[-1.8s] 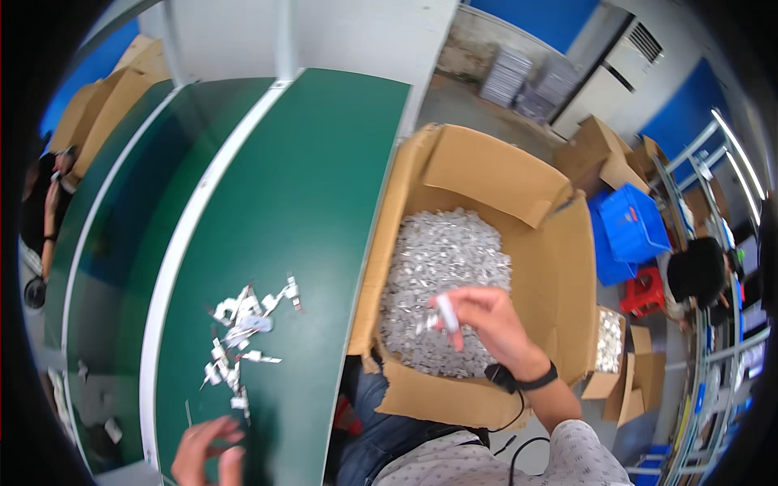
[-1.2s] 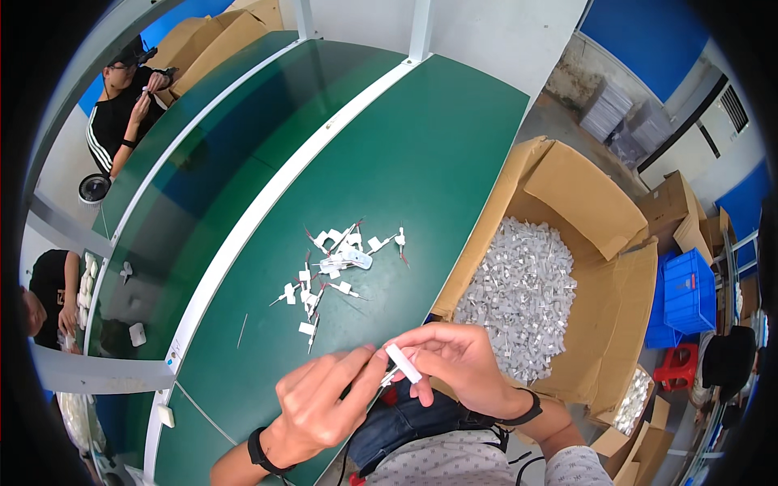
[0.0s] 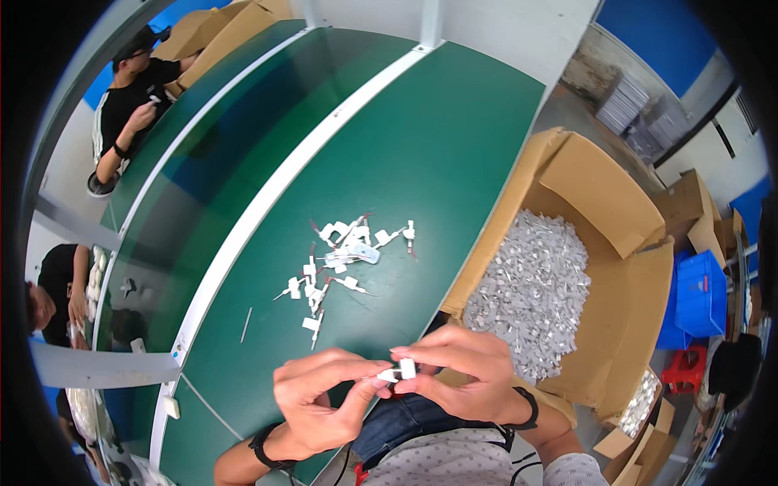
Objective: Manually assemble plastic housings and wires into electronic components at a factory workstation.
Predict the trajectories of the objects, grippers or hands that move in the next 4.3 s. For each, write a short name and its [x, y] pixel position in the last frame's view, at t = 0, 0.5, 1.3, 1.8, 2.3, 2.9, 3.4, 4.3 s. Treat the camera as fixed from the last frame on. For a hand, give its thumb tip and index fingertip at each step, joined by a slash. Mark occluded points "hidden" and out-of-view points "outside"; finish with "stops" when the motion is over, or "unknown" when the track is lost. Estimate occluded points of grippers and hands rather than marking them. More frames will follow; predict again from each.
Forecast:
white plug cap with wires: [405, 368] [493, 314] [519, 301] [489, 306] hidden hidden hidden hidden
pale oval plug cap: [366, 253] [366, 253] [356, 235] [262, 262] [287, 280] stops
white square plastic housing: hidden hidden hidden hidden hidden outside outside [226, 442]
left hand: [382, 372]/[387, 365] [243, 285]/[241, 272] [352, 251]/[351, 235] [263, 270]/[261, 248] [221, 397]/[203, 378] [167, 485]/outside outside/[173, 482] [205, 424]/[182, 409]
right hand: [399, 383]/[399, 352] [485, 325]/[490, 305] [514, 310]/[513, 295] [489, 318]/[488, 300] [511, 285]/[505, 274] [495, 258]/[493, 242] [487, 266]/[490, 255] [485, 278]/[484, 269]

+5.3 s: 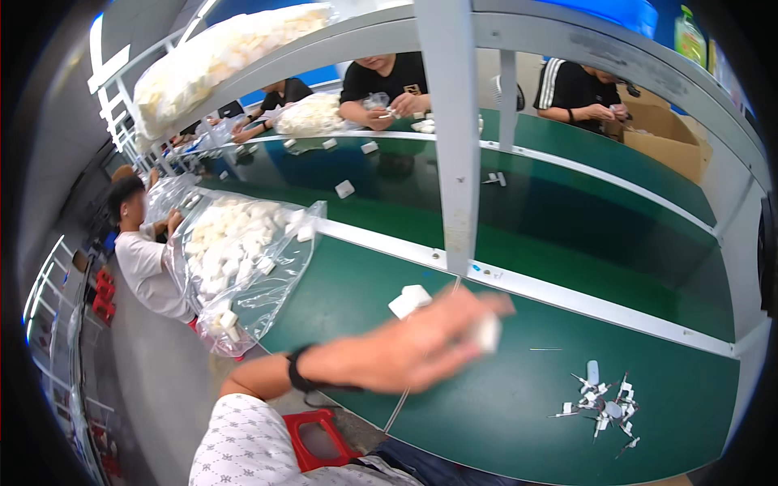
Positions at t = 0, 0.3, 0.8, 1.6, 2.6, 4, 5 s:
white plug cap with wires: hidden [584, 474] [576, 470] [573, 463] [560, 464] hidden hidden
white square plastic housing: [486, 332] [549, 439] [579, 439] [550, 439] [562, 446] [529, 226] hidden
white square plastic housing: [391, 345] [396, 353] [396, 353] [396, 353] [396, 353] [396, 353] [499, 411]
left hand: [470, 346]/[488, 311] [536, 450]/[567, 420] [558, 446]/[584, 421] [537, 441]/[573, 423] [571, 421]/[573, 425] [403, 344]/[391, 319] [482, 413]/[512, 391]
right hand: outside [593, 476]/[583, 458] [581, 471]/[588, 451] [558, 466]/[580, 454] [540, 456]/[566, 453] outside outside

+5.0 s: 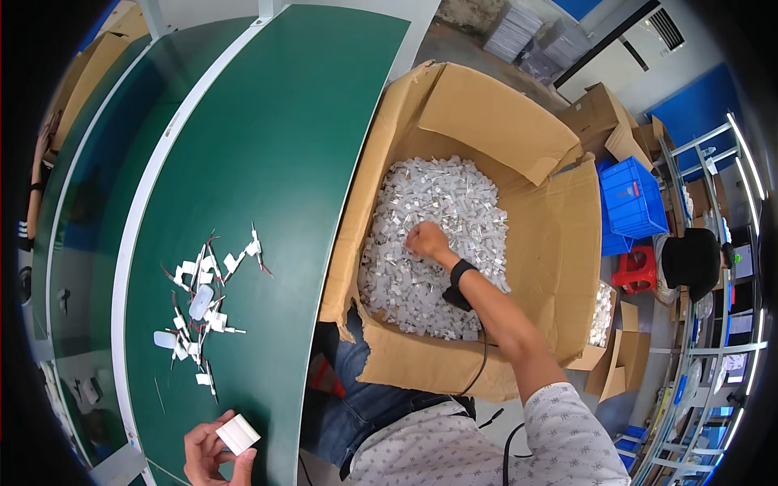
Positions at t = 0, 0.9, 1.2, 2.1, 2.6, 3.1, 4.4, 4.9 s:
white square plastic housing: [238, 434] [224, 436] [225, 434] [226, 431] [224, 431] [177, 427] [233, 465] [230, 465]
white plug cap with wires: hidden hidden hidden hidden [379, 273] [407, 241] [251, 447] [251, 447]
left hand: [244, 452]/[213, 425] [227, 445]/[207, 424] [229, 445]/[209, 423] [228, 443]/[208, 420] [226, 443]/[208, 420] [159, 425]/[166, 410] [268, 452]/[249, 434] [269, 451]/[248, 434]
right hand: [412, 240]/[409, 240] [460, 170]/[439, 177] [395, 274]/[397, 274] [373, 272]/[368, 269] [381, 269]/[379, 268] [421, 221]/[410, 220] [280, 439]/[264, 435] [288, 433]/[268, 437]

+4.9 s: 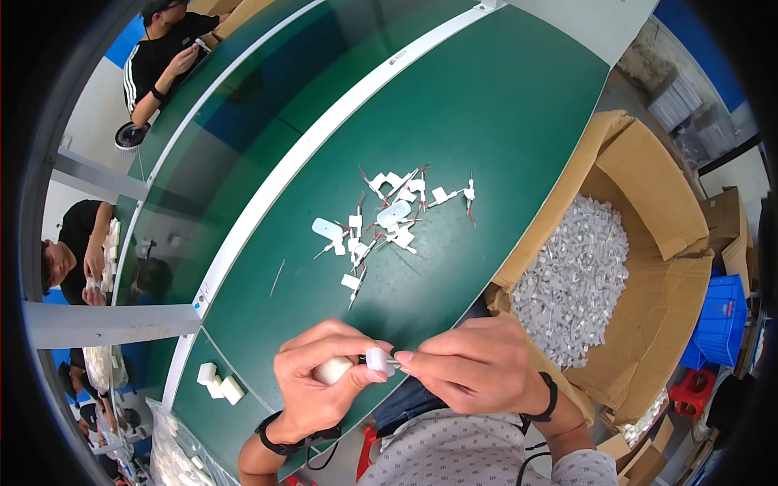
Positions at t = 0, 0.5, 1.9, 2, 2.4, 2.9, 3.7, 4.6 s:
white square plastic housing: [332, 369] [337, 375] [332, 370] [353, 353] hidden hidden [321, 375] [323, 392]
white plug cap with wires: [378, 360] [383, 366] [405, 344] [423, 325] hidden hidden [378, 381] [379, 383]
left hand: [392, 371]/[382, 346] [397, 375]/[388, 355] [379, 349]/[379, 333] [389, 345]/[387, 318] [407, 319]/[394, 303] [392, 330]/[376, 327] [372, 372]/[370, 362] [361, 367]/[369, 367]
right hand: [421, 361]/[412, 355] [428, 368]/[415, 363] [408, 352]/[411, 328] [428, 339]/[427, 308] [422, 319]/[417, 283] [418, 321]/[411, 288] [386, 386]/[384, 366] [384, 389]/[384, 365]

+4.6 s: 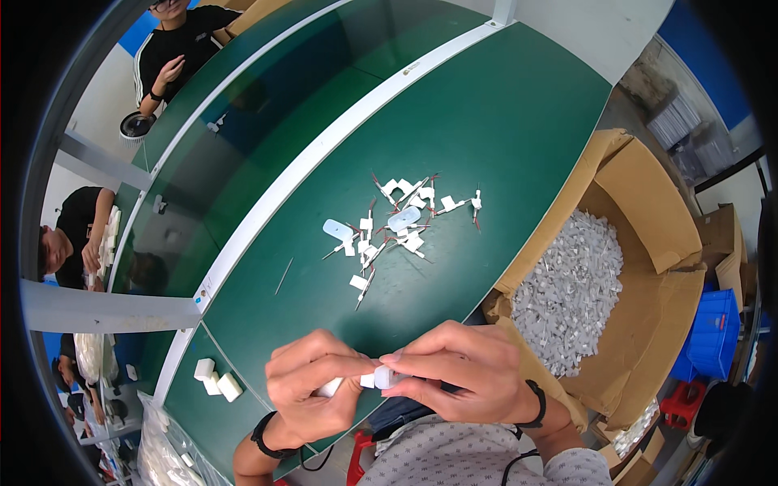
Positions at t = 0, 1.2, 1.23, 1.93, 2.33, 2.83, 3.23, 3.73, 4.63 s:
white square plastic housing: [328, 386] [320, 304] [320, 309] hidden hidden [348, 317] [350, 342] [334, 346] [209, 229]
white plug cap with wires: [384, 378] [466, 308] [452, 310] hidden hidden [416, 317] [392, 341] [375, 349] hidden
left hand: [367, 363]/[375, 362] [334, 327]/[307, 272] [336, 330]/[309, 273] [373, 319]/[361, 280] [381, 310]/[365, 284] [355, 338]/[328, 305] [349, 350]/[326, 327] [322, 350]/[317, 323] [209, 234]/[201, 228]
right hand: [389, 384]/[392, 359] [474, 304]/[460, 284] [465, 306]/[453, 286] [436, 292]/[426, 261] [431, 299]/[421, 265] [432, 321]/[425, 292] [385, 355]/[397, 322] [374, 352]/[384, 326] [503, 300]/[509, 271]

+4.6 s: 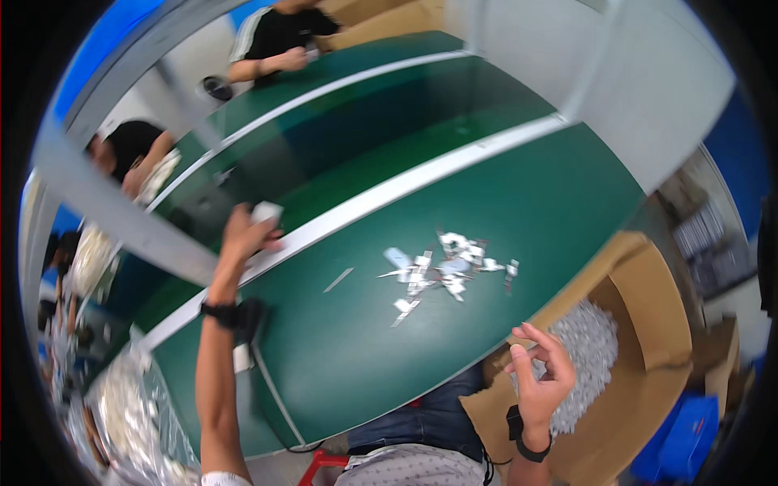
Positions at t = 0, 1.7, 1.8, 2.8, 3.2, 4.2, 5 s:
left hand: [266, 219]/[258, 210] [365, 347]/[375, 319] [350, 348]/[371, 312] [369, 346]/[380, 312] stops

